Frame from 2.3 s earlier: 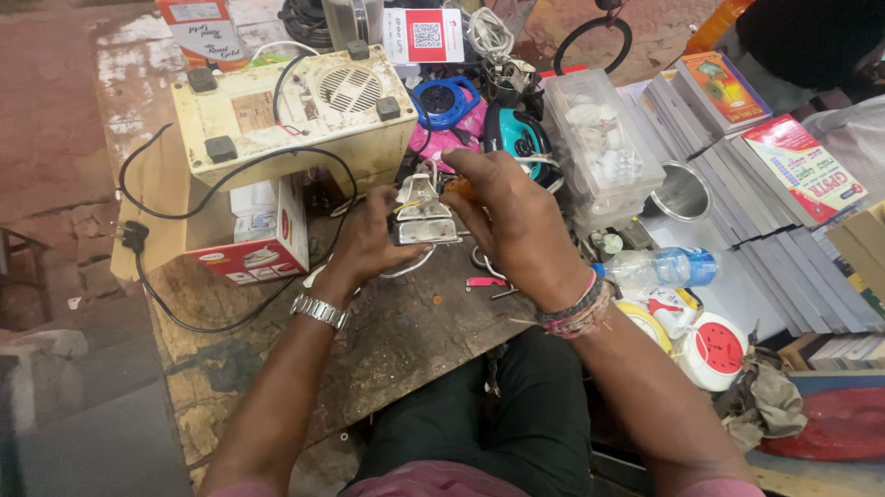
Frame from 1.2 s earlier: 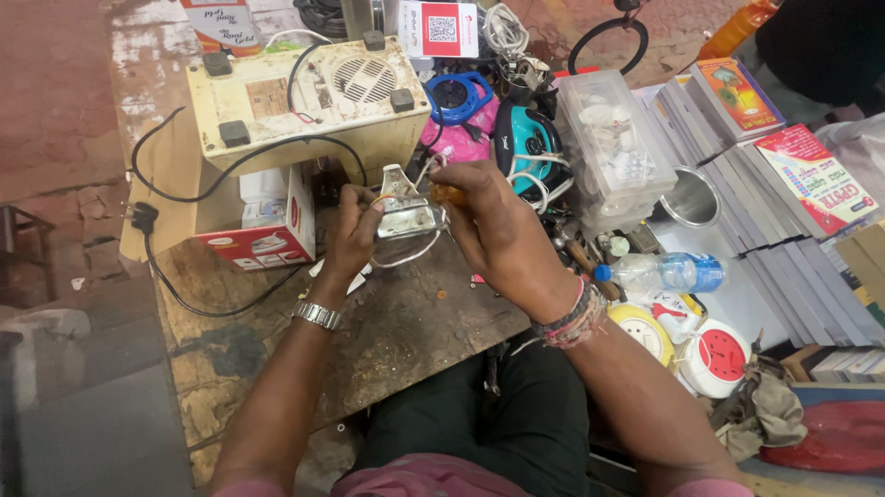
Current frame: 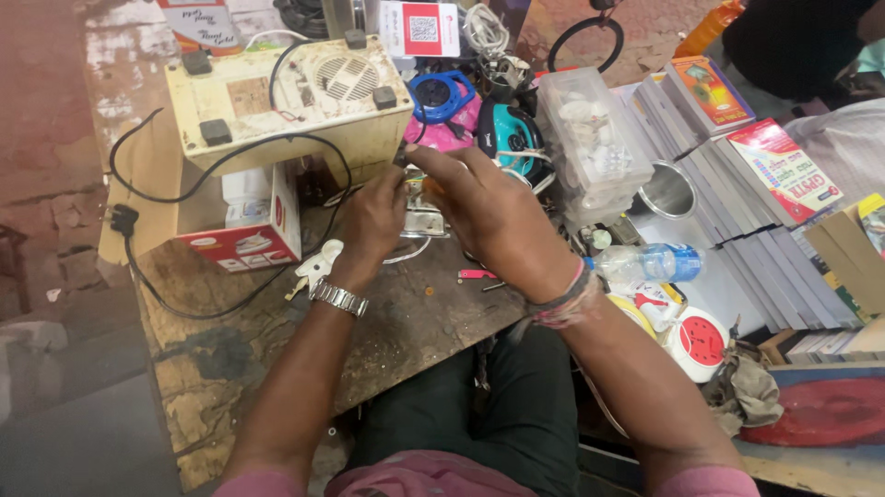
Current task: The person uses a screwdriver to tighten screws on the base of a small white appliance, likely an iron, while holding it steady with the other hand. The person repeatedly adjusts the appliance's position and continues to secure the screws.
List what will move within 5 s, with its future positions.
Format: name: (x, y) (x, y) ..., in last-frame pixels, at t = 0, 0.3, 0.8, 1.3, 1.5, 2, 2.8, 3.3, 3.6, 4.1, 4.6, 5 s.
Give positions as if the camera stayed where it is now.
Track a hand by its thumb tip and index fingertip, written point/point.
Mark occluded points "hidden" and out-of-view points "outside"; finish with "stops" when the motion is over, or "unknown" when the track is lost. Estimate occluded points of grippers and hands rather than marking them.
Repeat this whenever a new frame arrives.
orange-handled screwdriver: (430, 186) (431, 184) (430, 186) (432, 177) (433, 181) (439, 177) (450, 171) (441, 173) (446, 163) stops
right hand: (427, 200)/(415, 150) (429, 200)/(407, 142) (432, 197)/(415, 153) (429, 188)/(431, 135) (428, 196)/(413, 153) (430, 191)/(438, 132) (444, 190)/(438, 134) (435, 188)/(440, 128) (437, 176)/(442, 118) (437, 182)/(430, 134) (442, 173)/(439, 133) (447, 171)/(444, 130)

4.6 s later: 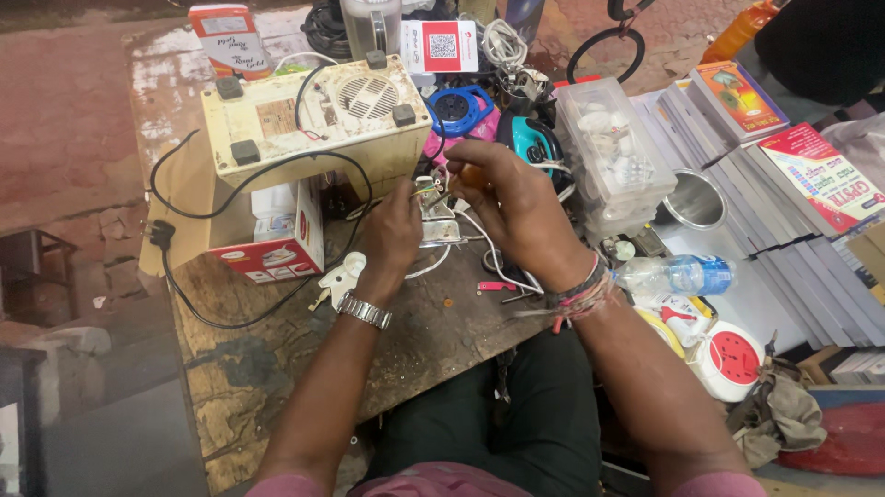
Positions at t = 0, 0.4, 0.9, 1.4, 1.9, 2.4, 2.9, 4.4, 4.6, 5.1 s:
small white iron: (437, 221) (436, 219) (436, 220) (442, 224) (433, 217) (424, 212) (423, 222) (428, 239) (428, 238) (438, 234)
orange-handled screwdriver: (467, 179) (464, 181) (461, 190) (457, 193) (470, 187) (539, 290) (434, 345) (427, 343) stops
left hand: (418, 197)/(411, 189) (416, 197)/(409, 188) (416, 199)/(409, 190) (426, 199)/(418, 190) (413, 195)/(407, 185) (401, 191)/(398, 176) (401, 200)/(394, 187) (414, 218)/(412, 210) (413, 219)/(411, 212) (427, 246)/(419, 232)
right hand: (459, 187)/(455, 149) (464, 185)/(460, 145) (467, 211)/(449, 194) (463, 203)/(447, 172) (452, 195)/(469, 148) (526, 300)/(563, 268) (453, 381)/(451, 364) (439, 266)/(445, 224) (440, 265)/(445, 222) (446, 259)/(448, 222)

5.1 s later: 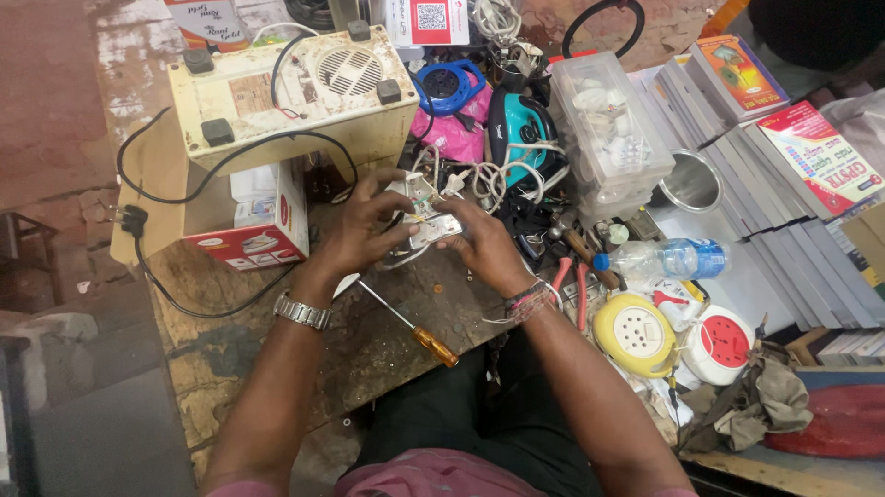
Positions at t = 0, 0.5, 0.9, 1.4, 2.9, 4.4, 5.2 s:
small white iron: (427, 218) (419, 216) (432, 212) (415, 206) (441, 198) (430, 199) (416, 199)
power cord with black end and bare wires: (401, 258) (401, 258) (401, 258) (401, 258) (401, 258) (401, 258) (378, 253)
left hand: (416, 231)/(407, 216) (394, 191)/(389, 180) (426, 194)/(428, 179) (390, 204)/(383, 197) (433, 195)/(420, 178) (412, 199)/(403, 190) (404, 166)/(403, 154)
right hand: (436, 244)/(438, 206) (435, 240)/(432, 201) (431, 235)/(432, 193) (430, 233)/(431, 192) (440, 226)/(444, 189) (433, 226)/(438, 190) (427, 230)/(431, 191)

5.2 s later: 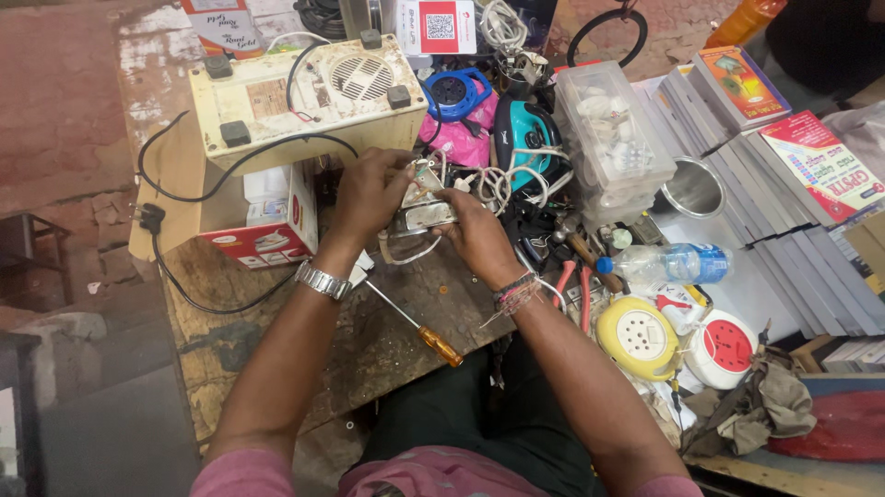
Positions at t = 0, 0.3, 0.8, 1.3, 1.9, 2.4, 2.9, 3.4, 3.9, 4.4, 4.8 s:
power cord with black end and bare wires: (389, 246) (388, 235) (407, 215) (433, 215) (431, 206) (449, 170) (455, 175) (438, 173) (428, 165) (419, 158) (415, 158)
left hand: (411, 169)/(410, 158) (398, 204)/(392, 184) (394, 212)/(402, 210) (424, 214)/(409, 200) (426, 208)/(407, 181) (436, 212)/(416, 178) (443, 218)/(418, 180) (437, 220)/(416, 185) (437, 222)/(412, 179) (433, 217)/(404, 173) (426, 220)/(400, 178)
right hand: (433, 232)/(438, 194) (435, 228)/(441, 191) (435, 229)/(440, 191) (440, 226)/(447, 188) (428, 244)/(439, 178) (463, 181)/(454, 157) (441, 192)/(455, 172) (431, 187)/(444, 179) (432, 193)/(424, 184) (425, 186)/(424, 179) (424, 185)/(420, 181)

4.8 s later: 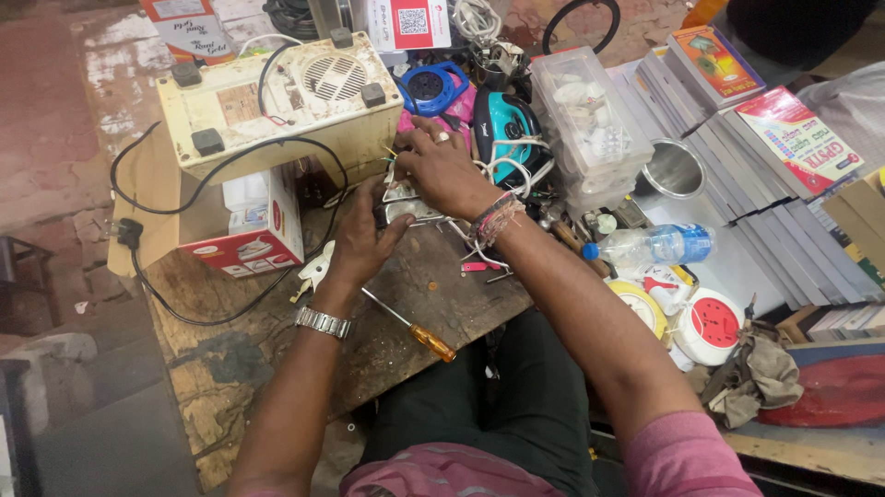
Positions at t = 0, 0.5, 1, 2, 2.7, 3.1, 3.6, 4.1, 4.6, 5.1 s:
small white iron: (404, 202) (397, 202) (400, 201) (407, 202) (413, 203) (419, 200) (408, 193) (407, 191) (424, 197) (426, 199)
power cord with black end and bare wires: (396, 156) (396, 154) (397, 152) (403, 158) (409, 158) (436, 187) (441, 193) stops
left hand: (411, 217)/(382, 177) (406, 213)/(386, 174) (407, 210)/(392, 176) (407, 209)/(387, 167) (411, 215)/(400, 180) (418, 219)/(394, 170) (409, 209)/(381, 159) (412, 212)/(376, 156) (429, 218)/(399, 163) (432, 217)/(401, 160)
right hand: (407, 182)/(403, 178) (397, 181)/(397, 170) (402, 178)/(397, 167) (410, 187)/(400, 180) (416, 187)/(402, 181) (423, 150)/(424, 143) (475, 285)/(475, 276) (465, 270)/(467, 264) (415, 133)/(411, 129) (385, 135)/(389, 143)

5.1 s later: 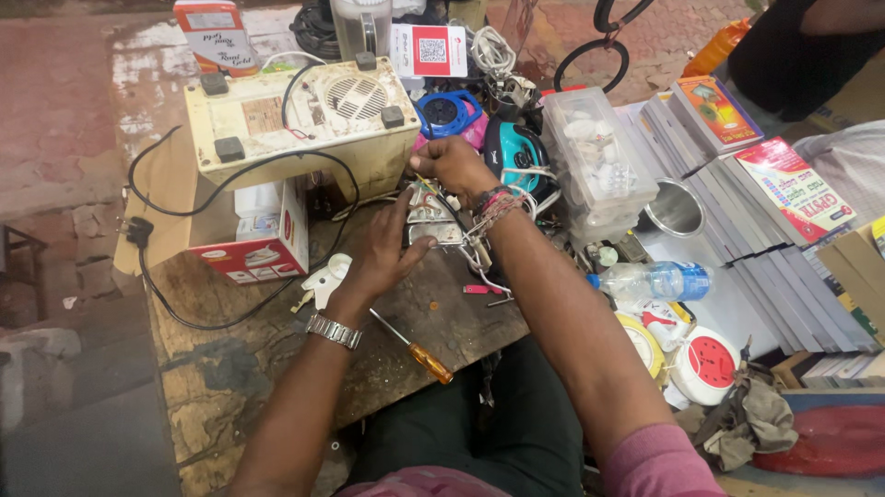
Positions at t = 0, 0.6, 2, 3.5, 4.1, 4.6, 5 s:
small white iron: (433, 220) (434, 219) (424, 219) (421, 220) (425, 222) (419, 219) (415, 215)
power cord with black end and bare wires: (454, 215) (454, 215) (454, 215) (475, 257) (470, 258) (416, 181) (412, 176)
left hand: (437, 237)/(412, 180) (438, 239)/(412, 180) (425, 239)/(401, 185) (423, 240)/(396, 180) (427, 241)/(407, 188) (422, 238)/(407, 202) (415, 231)/(404, 197)
right hand: (398, 155)/(400, 162) (406, 157)/(406, 159) (411, 174)/(407, 169) (424, 209)/(418, 203) (432, 211)/(424, 208) (431, 205)/(424, 201) (430, 198)/(423, 194)

